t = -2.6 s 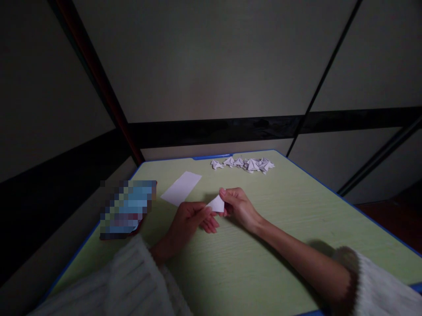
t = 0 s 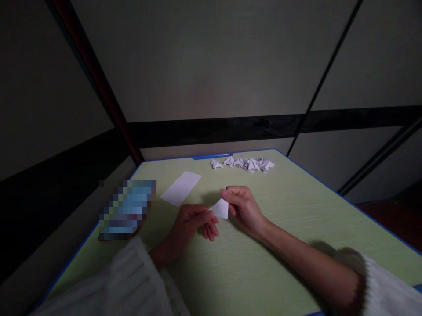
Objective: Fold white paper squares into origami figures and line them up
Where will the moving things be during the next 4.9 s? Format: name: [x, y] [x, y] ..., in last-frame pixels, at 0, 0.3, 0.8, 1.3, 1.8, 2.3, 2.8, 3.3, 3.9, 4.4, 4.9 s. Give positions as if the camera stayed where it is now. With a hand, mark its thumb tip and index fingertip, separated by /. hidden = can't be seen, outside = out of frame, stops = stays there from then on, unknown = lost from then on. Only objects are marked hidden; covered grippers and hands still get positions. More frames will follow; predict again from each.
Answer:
creased white origami paper: [221, 209] [214, 200] [214, 199] [211, 197] [206, 212] [207, 207] [209, 203] [213, 200] [212, 195] [209, 193] [211, 201]
left hand: [215, 210]/[218, 224] [211, 201]/[216, 208] [208, 203]/[214, 199] [205, 198]/[213, 205] [195, 192]/[194, 210] [198, 192]/[199, 209] [209, 199]/[204, 211] [213, 206]/[207, 203] [212, 201]/[204, 199] [203, 194]/[198, 198] [211, 204]/[204, 211]
right hand: [220, 191]/[232, 208] [219, 187]/[222, 203] [219, 188]/[216, 196] [217, 196]/[213, 194] [210, 211]/[209, 212] [210, 205]/[215, 211] [214, 205]/[219, 207] [212, 206]/[222, 207] [229, 179]/[231, 190] [218, 196]/[228, 191] [213, 208]/[219, 209]

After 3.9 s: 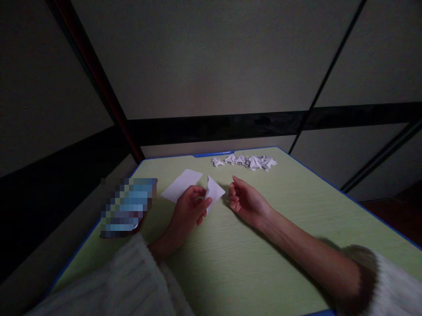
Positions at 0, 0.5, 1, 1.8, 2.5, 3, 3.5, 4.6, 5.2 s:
creased white origami paper: [214, 192] [211, 191] [213, 198] [216, 216] [213, 212] [205, 185] [212, 200] [210, 208] [215, 205]
left hand: [214, 199]/[206, 196] [205, 192]/[200, 196] [213, 201]/[206, 208] [219, 215]/[212, 218] [209, 205]/[209, 207] [181, 183]/[183, 189] [191, 184]/[192, 190] [210, 202]/[205, 190] [209, 201]/[208, 194]
right hand: [231, 176]/[233, 188] [221, 194]/[230, 188] [215, 206]/[221, 207] [212, 229]/[228, 222] [215, 215]/[220, 219] [231, 179]/[233, 185] [232, 182]/[233, 178] [215, 199]/[215, 195] [221, 191]/[226, 191]

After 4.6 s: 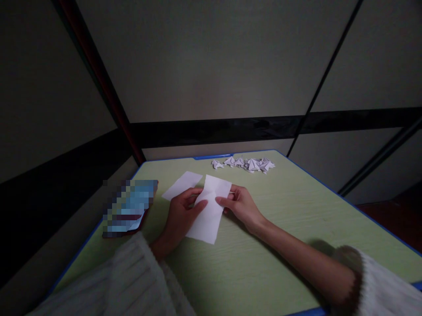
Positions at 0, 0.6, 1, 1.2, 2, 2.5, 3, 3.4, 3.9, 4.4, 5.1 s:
creased white origami paper: [210, 209] [215, 206] [212, 215] [214, 217] [214, 218] [214, 219] [214, 217] [212, 217] [213, 218] [212, 228] [211, 226]
left hand: [210, 203]/[205, 192] [208, 202]/[208, 195] [206, 201]/[209, 196] [206, 201]/[211, 200] [211, 203]/[210, 210] [211, 210]/[213, 209] [212, 204]/[212, 203] [209, 204]/[211, 202] [208, 206]/[212, 206] [212, 206]/[212, 215] [211, 203]/[208, 214]
right hand: [215, 200]/[215, 196] [221, 193]/[225, 192] [221, 195]/[221, 194] [222, 198]/[219, 194] [215, 209]/[214, 199] [213, 208]/[216, 204] [214, 203]/[211, 198] [222, 198]/[213, 197] [218, 197]/[216, 201] [217, 200]/[218, 208] [224, 197]/[215, 197]

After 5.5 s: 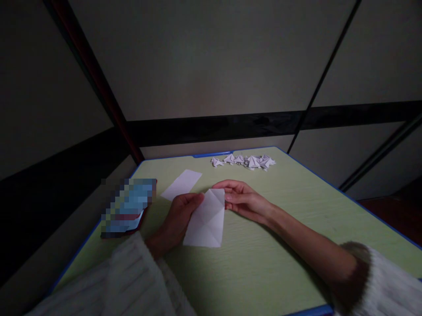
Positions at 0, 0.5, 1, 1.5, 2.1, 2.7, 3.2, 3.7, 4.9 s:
creased white origami paper: [207, 219] [216, 223] [216, 227] [212, 225] [209, 215] [205, 210] [210, 216] [211, 217] [214, 231]
left hand: [207, 195]/[206, 206] [211, 201]/[209, 214] [214, 204]/[210, 214] [209, 198]/[208, 209] [205, 199]/[206, 205] [200, 199]/[204, 202] [207, 204]/[209, 211] [205, 200]/[207, 208] [209, 199]/[206, 210]
right hand: [224, 198]/[214, 189] [224, 199]/[215, 198] [225, 204]/[227, 211] [220, 201]/[222, 202] [215, 203]/[212, 199] [213, 199]/[207, 200] [212, 199]/[214, 201] [216, 193]/[218, 196] [208, 205]/[215, 212]

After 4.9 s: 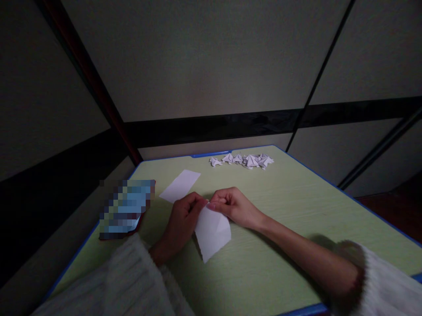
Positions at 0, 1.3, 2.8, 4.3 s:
creased white origami paper: [212, 231] [213, 206] [211, 195] [218, 202]
left hand: [207, 200]/[204, 211] [207, 198]/[210, 212] [203, 199]/[202, 191] [209, 202]/[210, 204]
right hand: [205, 206]/[213, 212] [214, 198]/[214, 201] [207, 201]/[210, 203] [218, 196]/[215, 189]

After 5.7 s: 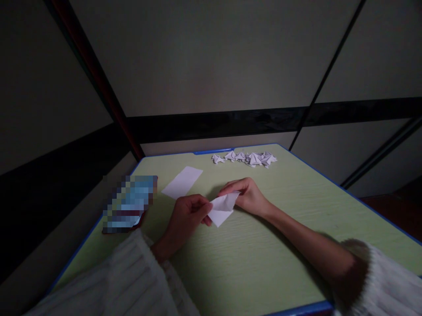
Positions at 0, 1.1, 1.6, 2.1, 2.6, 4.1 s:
creased white origami paper: [222, 209] [217, 211] [217, 205] [218, 203] [217, 204] [207, 196]
left hand: [214, 205]/[213, 212] [214, 202]/[212, 212] [211, 200]/[211, 206] [213, 204]/[214, 204] [214, 200]/[213, 207] [204, 193]/[205, 201]
right hand: [222, 199]/[217, 197] [220, 199]/[213, 200] [214, 202]/[216, 199] [212, 199]/[217, 199] [216, 201]/[214, 200] [212, 191]/[216, 201]

